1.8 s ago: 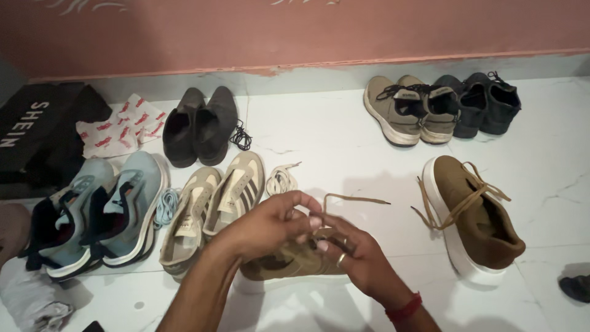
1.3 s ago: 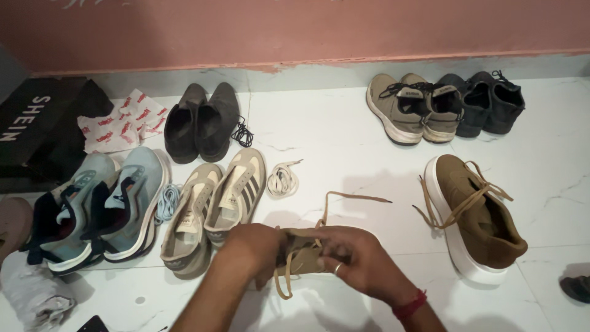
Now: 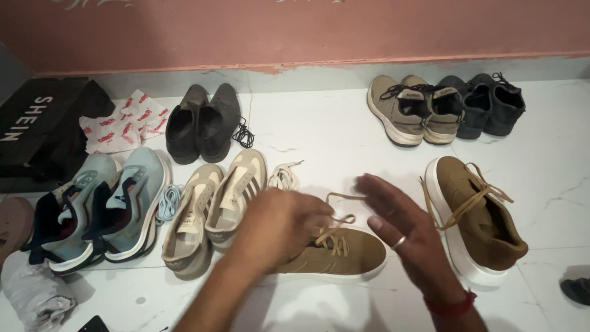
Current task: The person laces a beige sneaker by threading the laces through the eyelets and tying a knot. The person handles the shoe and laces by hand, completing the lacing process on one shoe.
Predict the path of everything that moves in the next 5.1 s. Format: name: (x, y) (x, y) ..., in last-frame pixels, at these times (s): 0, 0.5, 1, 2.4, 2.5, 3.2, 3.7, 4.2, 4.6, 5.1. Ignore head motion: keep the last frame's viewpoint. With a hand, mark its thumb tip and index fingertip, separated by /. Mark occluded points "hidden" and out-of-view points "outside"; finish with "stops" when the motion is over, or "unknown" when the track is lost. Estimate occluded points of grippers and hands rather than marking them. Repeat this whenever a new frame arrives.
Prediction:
tan sneaker with white sole: (318, 254) (323, 255) (325, 265) (324, 259) (325, 259) (319, 255) (318, 254) (318, 252) (318, 252) (312, 250)
tan shoelace: (334, 229) (337, 234) (329, 251) (325, 253) (325, 253) (318, 246) (316, 247) (319, 247) (319, 248) (313, 244)
left hand: (321, 218)/(328, 208) (320, 260)/(304, 246) (302, 253)/(316, 255) (308, 250)/(307, 246) (308, 243)/(309, 240) (217, 145)/(225, 151) (141, 144)/(121, 142) (305, 244)/(305, 233) (294, 234)/(297, 232) (252, 222)/(259, 218)
right hand: (369, 223)/(364, 188) (431, 185)/(425, 183) (332, 248)/(326, 245) (324, 247)/(322, 240) (324, 247)/(321, 239) (357, 241)/(330, 222) (344, 239)/(327, 217) (340, 244)/(341, 232) (342, 256)/(342, 248) (352, 242)/(353, 242)

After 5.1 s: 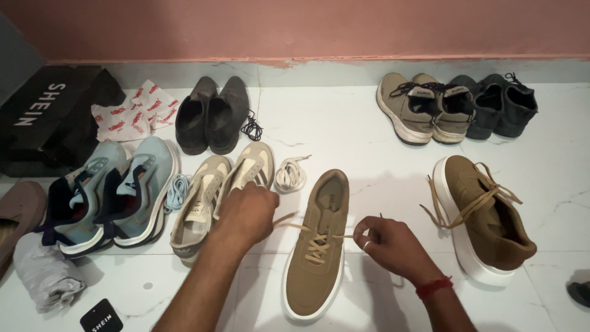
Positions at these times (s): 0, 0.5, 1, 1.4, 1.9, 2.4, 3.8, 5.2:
tan sneaker with white sole: (319, 244) (320, 244) (319, 245) (320, 245) (314, 250) (319, 248) (337, 253) (337, 255)
tan shoelace: (320, 239) (321, 240) (320, 242) (322, 243) (329, 244) (365, 237) (349, 263) (347, 262)
left hand: (261, 214)/(268, 211) (310, 232)/(306, 231) (313, 214)/(302, 220) (305, 226)/(294, 231) (353, 193)/(362, 173) (319, 236)/(324, 231) (336, 235)/(336, 223) (339, 236)/(341, 231)
right hand: (359, 239)/(359, 239) (352, 243)/(353, 241) (349, 233)/(346, 219) (337, 237)/(338, 219) (362, 209)/(350, 200) (461, 173)/(444, 170) (365, 230)/(360, 230) (359, 235)/(355, 226)

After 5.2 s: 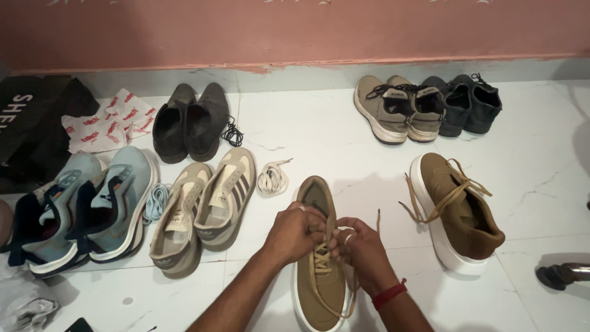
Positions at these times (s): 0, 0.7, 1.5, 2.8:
tan shoelace: (330, 262) (332, 264) (315, 242) (317, 258)
left hand: (321, 237)/(323, 232) (326, 234)/(324, 228) (174, 146)/(180, 144) (311, 247)/(318, 248)
right hand: (340, 235)/(336, 226) (348, 219)/(341, 204) (347, 240)/(325, 220) (333, 253)/(329, 241)

